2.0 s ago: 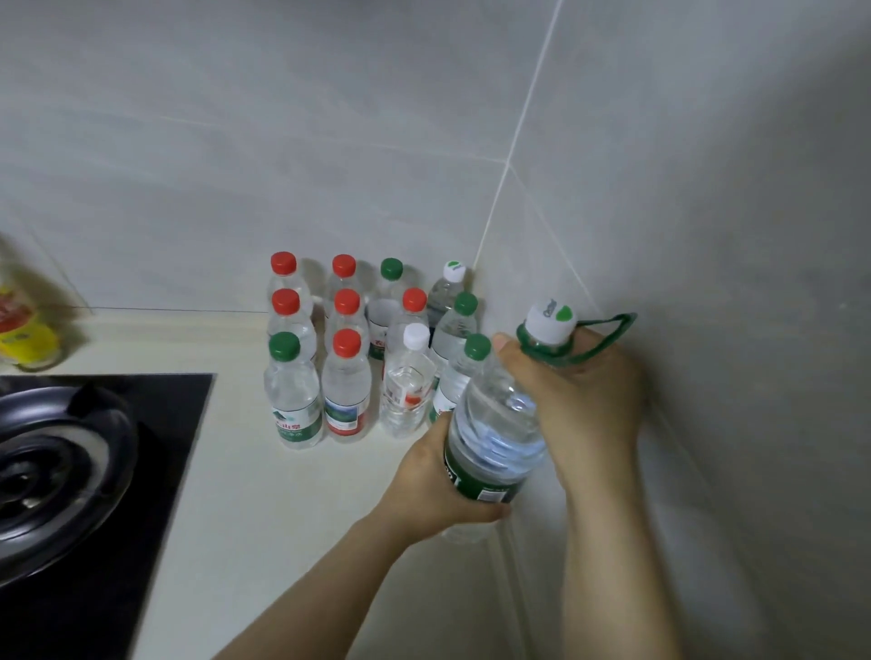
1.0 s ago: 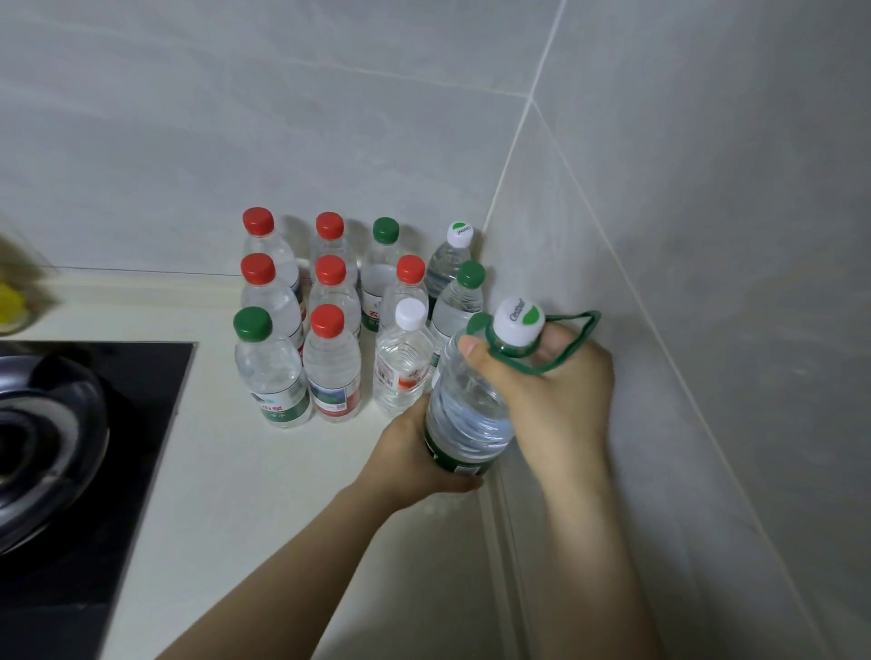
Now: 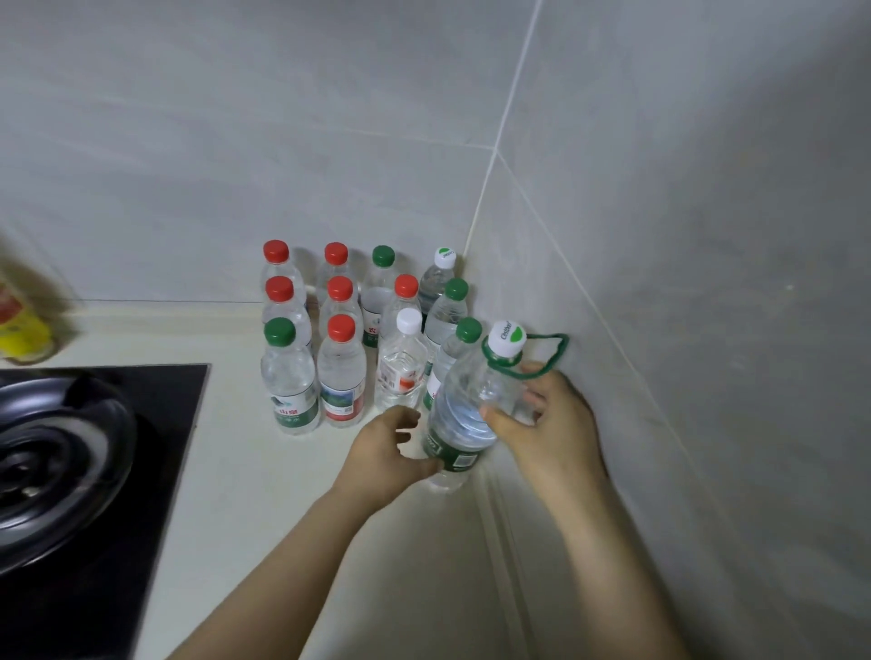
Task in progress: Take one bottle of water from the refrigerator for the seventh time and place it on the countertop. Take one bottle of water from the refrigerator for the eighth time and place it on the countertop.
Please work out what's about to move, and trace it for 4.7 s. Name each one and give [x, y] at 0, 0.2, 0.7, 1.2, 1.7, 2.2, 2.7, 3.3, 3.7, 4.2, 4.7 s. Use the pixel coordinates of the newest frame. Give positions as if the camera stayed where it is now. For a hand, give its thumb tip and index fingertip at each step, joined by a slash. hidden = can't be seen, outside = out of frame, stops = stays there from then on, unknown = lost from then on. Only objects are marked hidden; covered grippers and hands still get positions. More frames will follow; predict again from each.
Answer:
left hand: [442, 467]/[420, 417] [416, 469]/[404, 416] [269, 461]/[261, 398] [95, 467]/[56, 391] unknown
right hand: [476, 407]/[503, 371] [485, 459]/[506, 413] [369, 454]/[372, 402] [224, 393]/[209, 327] unknown

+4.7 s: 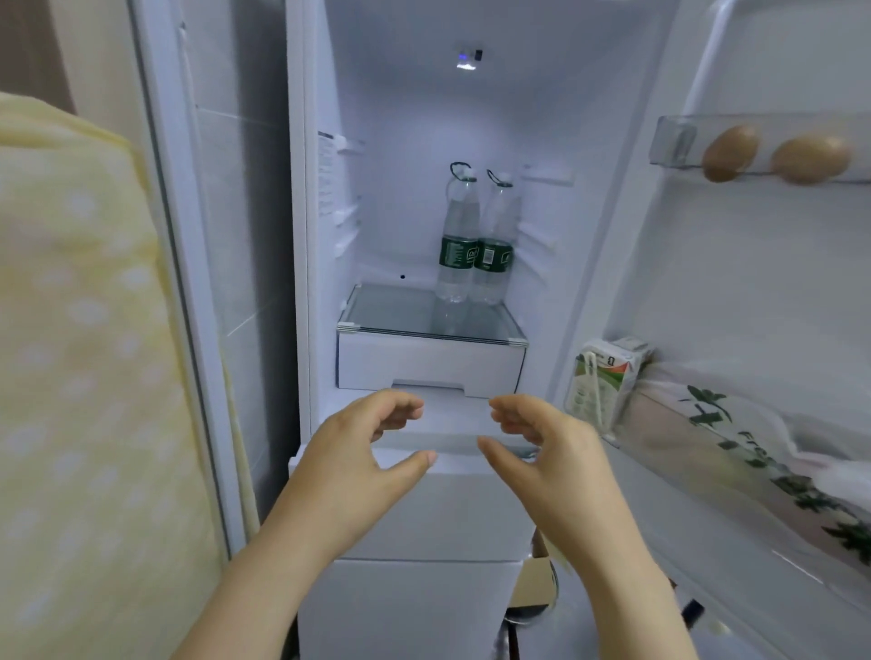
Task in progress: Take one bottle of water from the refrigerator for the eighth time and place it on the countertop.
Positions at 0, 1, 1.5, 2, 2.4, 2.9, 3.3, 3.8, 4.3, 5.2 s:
large nearly full water bottle with green label and handle: [460, 238] [460, 238] [460, 238] [460, 238] [461, 231] [458, 229] [448, 226] [449, 218] [466, 219] [482, 218]
left hand: [432, 452]/[428, 407] [405, 292]/[401, 269] [428, 271]/[425, 254] [452, 241]/[440, 225] [472, 233]/[456, 219] [469, 234]/[453, 219] [460, 230]/[444, 219] [462, 225]/[442, 209] [481, 230]/[461, 207] [499, 234]/[488, 214]
right hand: [483, 438]/[489, 398] [437, 299]/[443, 283] [454, 290]/[457, 278] [453, 290]/[464, 282] [448, 283]/[471, 276] [438, 283]/[468, 275] [430, 284]/[460, 274] [431, 279]/[452, 266] [439, 293]/[462, 272] [449, 310]/[473, 279]

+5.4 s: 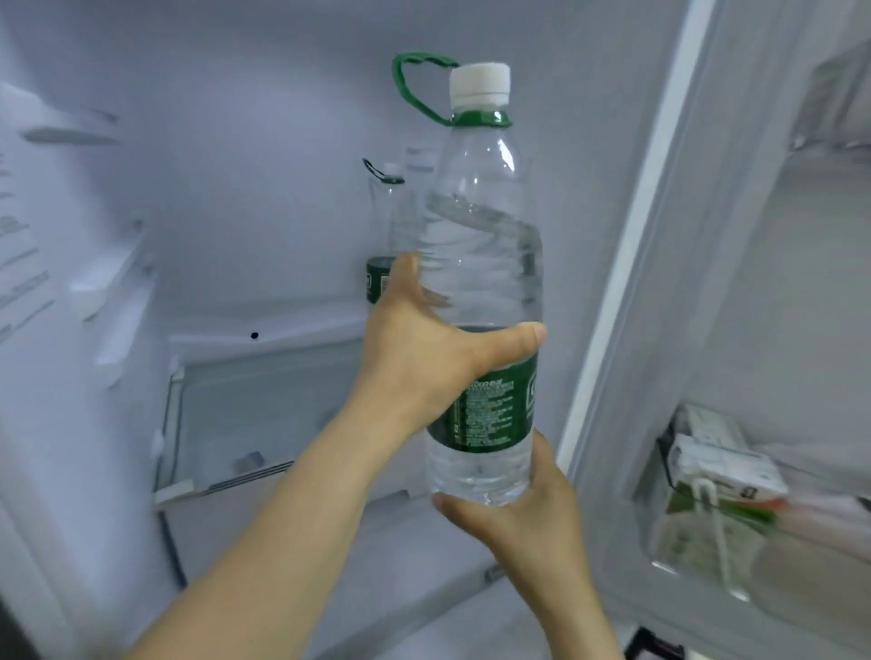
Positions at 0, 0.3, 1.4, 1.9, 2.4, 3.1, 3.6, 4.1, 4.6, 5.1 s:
large nearly full water bottle with green label and handle: [482, 291] [613, 342] hidden hidden hidden hidden hidden hidden hidden hidden
left hand: [543, 334]/[484, 274] [700, 397]/[594, 308] unknown
right hand: [442, 500]/[484, 427] [529, 595]/[580, 503] outside unknown

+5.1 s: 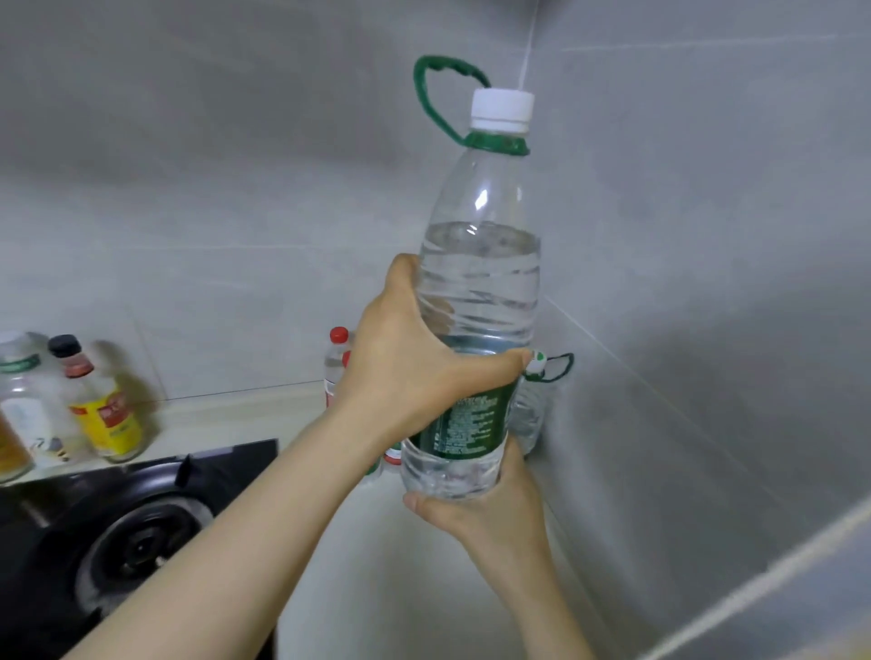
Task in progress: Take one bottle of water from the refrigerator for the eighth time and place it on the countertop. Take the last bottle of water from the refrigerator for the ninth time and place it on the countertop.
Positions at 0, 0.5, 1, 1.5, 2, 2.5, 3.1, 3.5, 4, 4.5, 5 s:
large nearly full water bottle with green label and handle: [476, 306] [452, 362] [446, 392] [443, 405] [449, 406] [448, 408] [433, 414] [433, 414] hidden hidden hidden
left hand: [526, 360]/[455, 280] [483, 397]/[433, 342] [469, 428]/[429, 374] [459, 445]/[431, 393] [463, 442]/[438, 391] [452, 444]/[430, 405] [355, 487]/[337, 450] [220, 480]/[183, 440] unknown
right hand: [409, 508]/[463, 428] [413, 513]/[448, 453] [413, 521]/[442, 475] [417, 511]/[444, 479] [420, 490]/[442, 473] [431, 493]/[453, 481] [411, 476]/[422, 441] [269, 423]/[269, 375] outside unknown

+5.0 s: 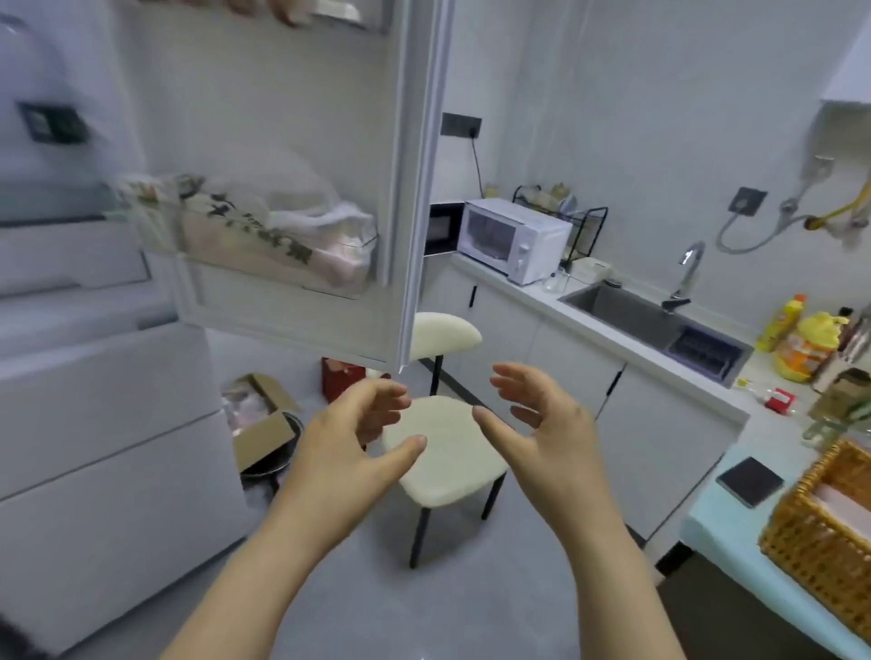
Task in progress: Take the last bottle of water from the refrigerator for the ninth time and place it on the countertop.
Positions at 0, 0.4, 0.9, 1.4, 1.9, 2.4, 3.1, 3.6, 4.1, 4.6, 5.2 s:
left hand: [425, 444]/[415, 396] [303, 462]/[275, 418] outside outside outside outside outside outside [18, 144]/outside [68, 151]/[39, 134] [72, 160]/[51, 148]
right hand: [475, 410]/[488, 364] [350, 398]/[353, 353] outside outside outside outside outside [5, 73]/[18, 60] [7, 58]/[38, 39] outside/[43, 42] outside/[27, 45]

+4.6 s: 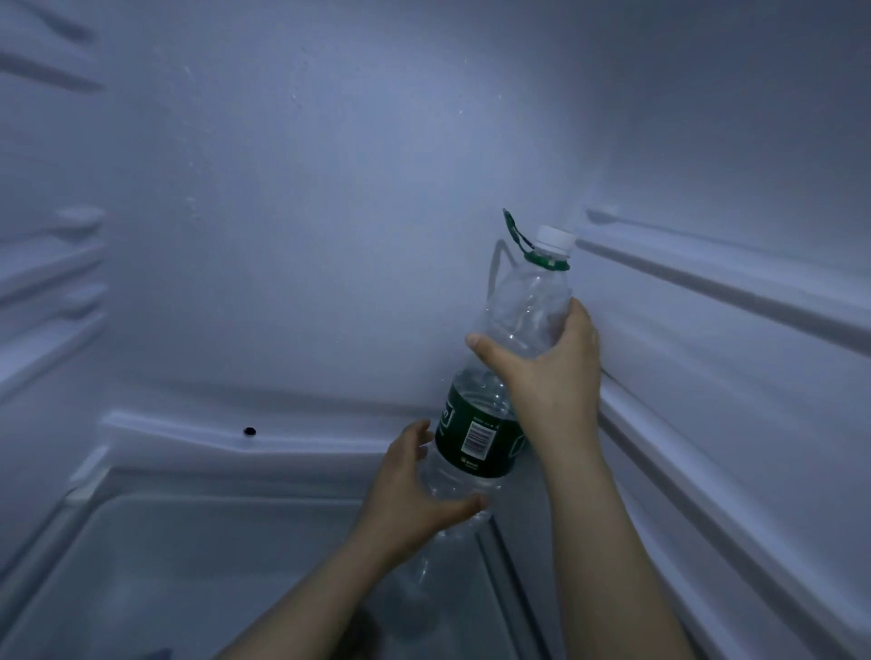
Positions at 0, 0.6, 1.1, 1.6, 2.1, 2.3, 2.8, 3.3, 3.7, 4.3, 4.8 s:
large half-full water bottle with green label and handle: [499, 381] [491, 389] [489, 447] [534, 589] hidden hidden hidden hidden hidden hidden hidden
left hand: [494, 507]/[442, 419] [490, 524]/[461, 483] [485, 640]/[434, 531] outside unknown
right hand: [469, 334]/[558, 292] [470, 347]/[540, 302] [466, 408]/[566, 335] [492, 591]/[666, 464] unknown

